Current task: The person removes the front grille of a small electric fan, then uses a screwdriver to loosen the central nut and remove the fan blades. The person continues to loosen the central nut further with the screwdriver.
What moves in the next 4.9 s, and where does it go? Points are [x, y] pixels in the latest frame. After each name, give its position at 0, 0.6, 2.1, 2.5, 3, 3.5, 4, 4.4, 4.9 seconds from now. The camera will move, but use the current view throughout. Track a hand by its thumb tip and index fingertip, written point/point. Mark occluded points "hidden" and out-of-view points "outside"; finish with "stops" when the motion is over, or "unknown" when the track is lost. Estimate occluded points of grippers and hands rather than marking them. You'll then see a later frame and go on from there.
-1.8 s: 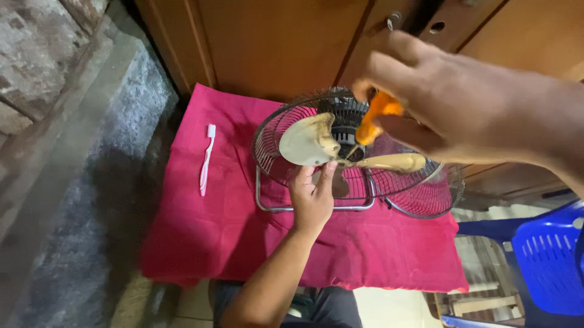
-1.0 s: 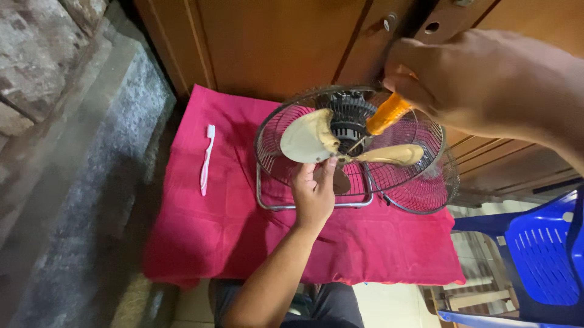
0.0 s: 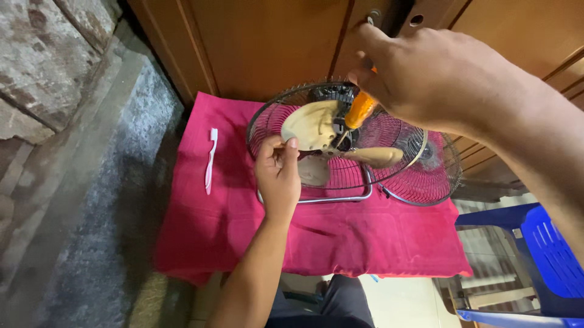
orange-handled screwdriver: [360, 109] [355, 104] [351, 104] [348, 101] [346, 103] [356, 104] [350, 105] [352, 108] [355, 106]
left hand: [293, 142]/[292, 143] [285, 153]/[284, 153] [291, 160]/[292, 163] [291, 160]/[292, 163] [293, 158]/[294, 160] [293, 157]/[294, 159] [290, 155]/[293, 155] [292, 154]/[299, 152] [293, 152]/[301, 149]
right hand: [371, 82]/[387, 60] [349, 82]/[340, 54] [346, 88]/[324, 55] [342, 79]/[343, 59] [343, 96]/[327, 46] [361, 82]/[357, 62] [346, 83]/[353, 77] [359, 71]/[364, 54] [358, 80]/[372, 60]

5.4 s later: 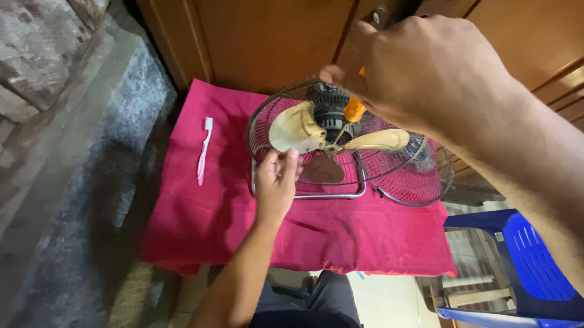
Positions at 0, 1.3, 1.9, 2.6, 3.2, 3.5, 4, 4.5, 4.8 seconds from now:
orange-handled screwdriver: [355, 108] [359, 98] [358, 104] [376, 102] [443, 132] [528, 173] [510, 250] [440, 245] [392, 239]
small metal screw: hidden hidden hidden hidden hidden [373, 182] [389, 201] [402, 215] [408, 223]
left hand: [298, 151]/[301, 154] [330, 148]/[326, 136] [326, 164]/[312, 153] [330, 158]/[317, 144] [330, 174]/[332, 154] [371, 192]/[370, 184] [420, 227]/[421, 223] [393, 228]/[401, 223] [290, 152]/[276, 127]
right hand: [349, 80]/[385, 51] [349, 97]/[334, 55] [359, 99]/[345, 67] [373, 91]/[369, 51] [449, 112]/[452, 58] [536, 167]/[541, 127] [527, 255]/[523, 249] [453, 253]/[455, 249] [401, 248]/[408, 239]

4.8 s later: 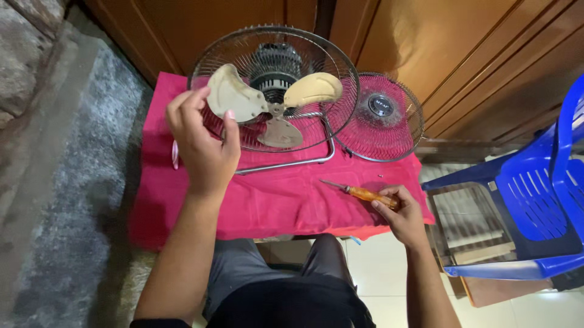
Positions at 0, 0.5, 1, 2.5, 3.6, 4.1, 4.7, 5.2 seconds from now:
cream three-blade fan propeller: [276, 109] [282, 109] [283, 108] [287, 118] [286, 117] [283, 119] [276, 116] [317, 125]
black fan body with rear grille and metal stand: [274, 87] [274, 87] [274, 87] [280, 96] [286, 93] [285, 99] [272, 98] [283, 96]
left hand: [228, 112]/[207, 88] [227, 111]/[207, 93] [215, 101]/[225, 101] [267, 60]/[262, 52] [277, 47]/[266, 54] [244, 46]/outside [247, 140]/[245, 131] [240, 122]/[234, 82]
right hand: [375, 202]/[381, 194] [356, 157]/[362, 146] [278, 119]/[281, 121] [278, 124]/[284, 126] [279, 125]/[284, 125] [286, 148]/[292, 137] [268, 117]/[289, 113] [321, 129]/[316, 106]

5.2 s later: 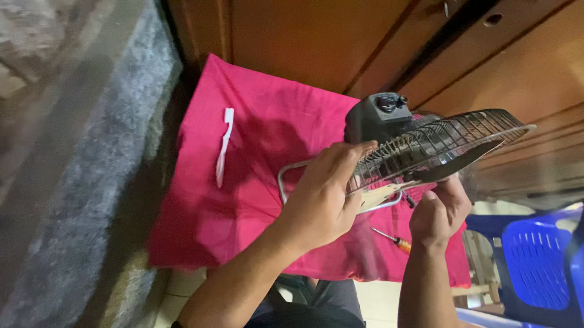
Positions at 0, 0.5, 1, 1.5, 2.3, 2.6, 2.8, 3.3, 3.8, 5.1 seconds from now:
cream three-blade fan propeller: [411, 181] [425, 188] [414, 197] [426, 199] [482, 222] [485, 224] [519, 217] [465, 153] [475, 164] outside
black fan body with rear grille and metal stand: [397, 150] [414, 155] [399, 165] [405, 165] [393, 141] [392, 147] [399, 149] [402, 158] [402, 158] [392, 157]
left hand: [358, 189]/[372, 141] [390, 227]/[385, 163] [423, 128]/[413, 116] [400, 127]/[403, 115] [388, 98]/[390, 87] [384, 107]/[390, 94] [388, 108]/[394, 96] [378, 101]/[378, 77] [329, 235]/[323, 208] [310, 216]/[311, 209]
right hand: [429, 197]/[427, 167] [442, 200]/[445, 171] [395, 191]/[406, 184] [412, 193]/[417, 177] [472, 231]/[455, 232] [495, 223]/[484, 225] [523, 205]/[493, 215] [461, 140]/[471, 156] [482, 138]/[490, 127] [513, 115]/[511, 112]

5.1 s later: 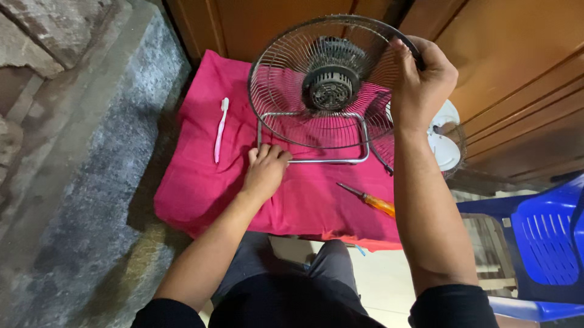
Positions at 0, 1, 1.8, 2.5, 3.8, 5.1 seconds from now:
orange-handled screwdriver: [372, 201] [372, 194] [398, 188] [412, 185] [360, 148] [363, 146]
black fan body with rear grille and metal stand: [329, 89] [336, 89] [336, 89] [336, 89] [341, 88] [343, 86]
left hand: [286, 164]/[288, 159] [331, 106]/[324, 97] [324, 85]/[328, 88] [328, 150]/[327, 155] [336, 88]/[351, 75] [342, 86]/[356, 80]
right hand: [401, 40]/[402, 40] [384, 214]/[393, 195] [403, 206]/[412, 201] [414, 207]/[417, 199] [367, 167]/[369, 165] [382, 151]/[354, 145]

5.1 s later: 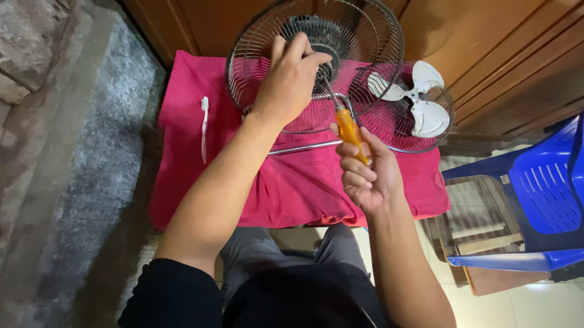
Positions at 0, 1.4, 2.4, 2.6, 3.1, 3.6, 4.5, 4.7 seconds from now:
orange-handled screwdriver: [346, 126] [345, 123] [354, 117] [350, 115] [349, 113] [354, 118] [350, 116] [351, 112]
left hand: [316, 66]/[330, 58] [313, 66]/[329, 52] [288, 76]/[330, 80] [276, 69]/[330, 76] [282, 69]/[330, 71] [296, 84]/[293, 65] [296, 75]/[312, 47] [286, 85]/[286, 66]
right hand: [367, 129]/[337, 127] [344, 138]/[362, 123] [356, 135]/[383, 111] [353, 135]/[370, 109] [350, 131]/[369, 107] [356, 138]/[380, 117] [346, 138]/[368, 112] [359, 135]/[376, 112]

